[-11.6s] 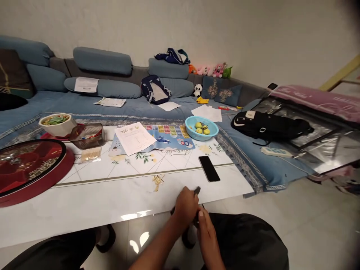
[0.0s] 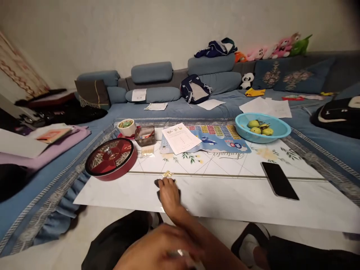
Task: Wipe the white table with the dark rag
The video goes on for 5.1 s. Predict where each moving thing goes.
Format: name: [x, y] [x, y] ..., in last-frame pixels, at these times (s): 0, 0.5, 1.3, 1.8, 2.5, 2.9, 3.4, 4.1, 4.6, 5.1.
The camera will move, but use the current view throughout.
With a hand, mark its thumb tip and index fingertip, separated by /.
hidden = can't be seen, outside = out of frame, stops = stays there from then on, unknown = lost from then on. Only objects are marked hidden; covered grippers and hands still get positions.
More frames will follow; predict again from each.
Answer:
dark rag: [164, 190] [198, 184] [210, 177] [166, 171] [180, 177] [179, 162] [170, 183] [205, 169] [168, 172] [176, 178]
small pile of yellowish scraps: [167, 175] [167, 174] [167, 174] [173, 173] [194, 175] [209, 179] [209, 179] [225, 178] [234, 175] [234, 175]
left hand: [168, 224]/[172, 219] [205, 192]/[194, 178] [208, 183]/[212, 175] [167, 171]/[168, 166] [180, 180]/[179, 173] [179, 164]/[181, 158] [168, 184]/[166, 177] [203, 165]/[205, 159] [169, 166]/[164, 162] unknown
right hand: [161, 187]/[158, 184] [209, 185]/[203, 181] [259, 206]/[269, 221] [252, 209]/[270, 226] [245, 214]/[261, 233] [253, 211]/[268, 230] [255, 216]/[268, 233] [251, 220]/[260, 234] [260, 223]/[268, 239] [250, 220]/[259, 233]

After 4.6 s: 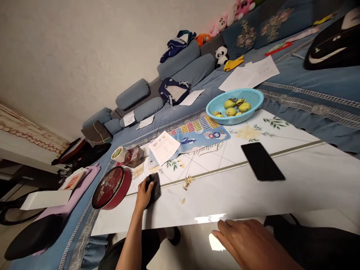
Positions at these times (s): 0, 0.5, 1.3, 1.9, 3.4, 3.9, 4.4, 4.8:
dark rag: [154, 187] [161, 191] [174, 198] [182, 170] [192, 165] [186, 176] [173, 185] [185, 201]
right hand: [219, 225]/[227, 241] [212, 222]/[219, 236] [213, 230]/[220, 238] [225, 237]/[225, 240] unknown

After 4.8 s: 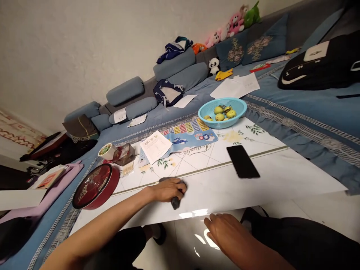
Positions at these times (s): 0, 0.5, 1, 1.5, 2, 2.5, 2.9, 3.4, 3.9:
dark rag: [175, 197] [164, 170] [149, 180] [150, 199] [156, 172] [173, 166] [193, 174] [212, 192] [205, 189]
left hand: [179, 199]/[177, 201] [160, 173]/[168, 171] [147, 183]/[151, 175] [149, 200]/[148, 198] [155, 175]/[157, 170] [174, 167]/[182, 164] [192, 172]/[200, 175] [216, 194]/[227, 203] [207, 194]/[216, 204]
right hand: [214, 229]/[210, 229] [215, 231]/[212, 231] [213, 234]/[210, 236] [213, 236]/[209, 237] [212, 235]/[211, 238] [215, 240]/[210, 237] [214, 243]/[211, 237] [220, 252]/[214, 241] [210, 252]/[211, 244]

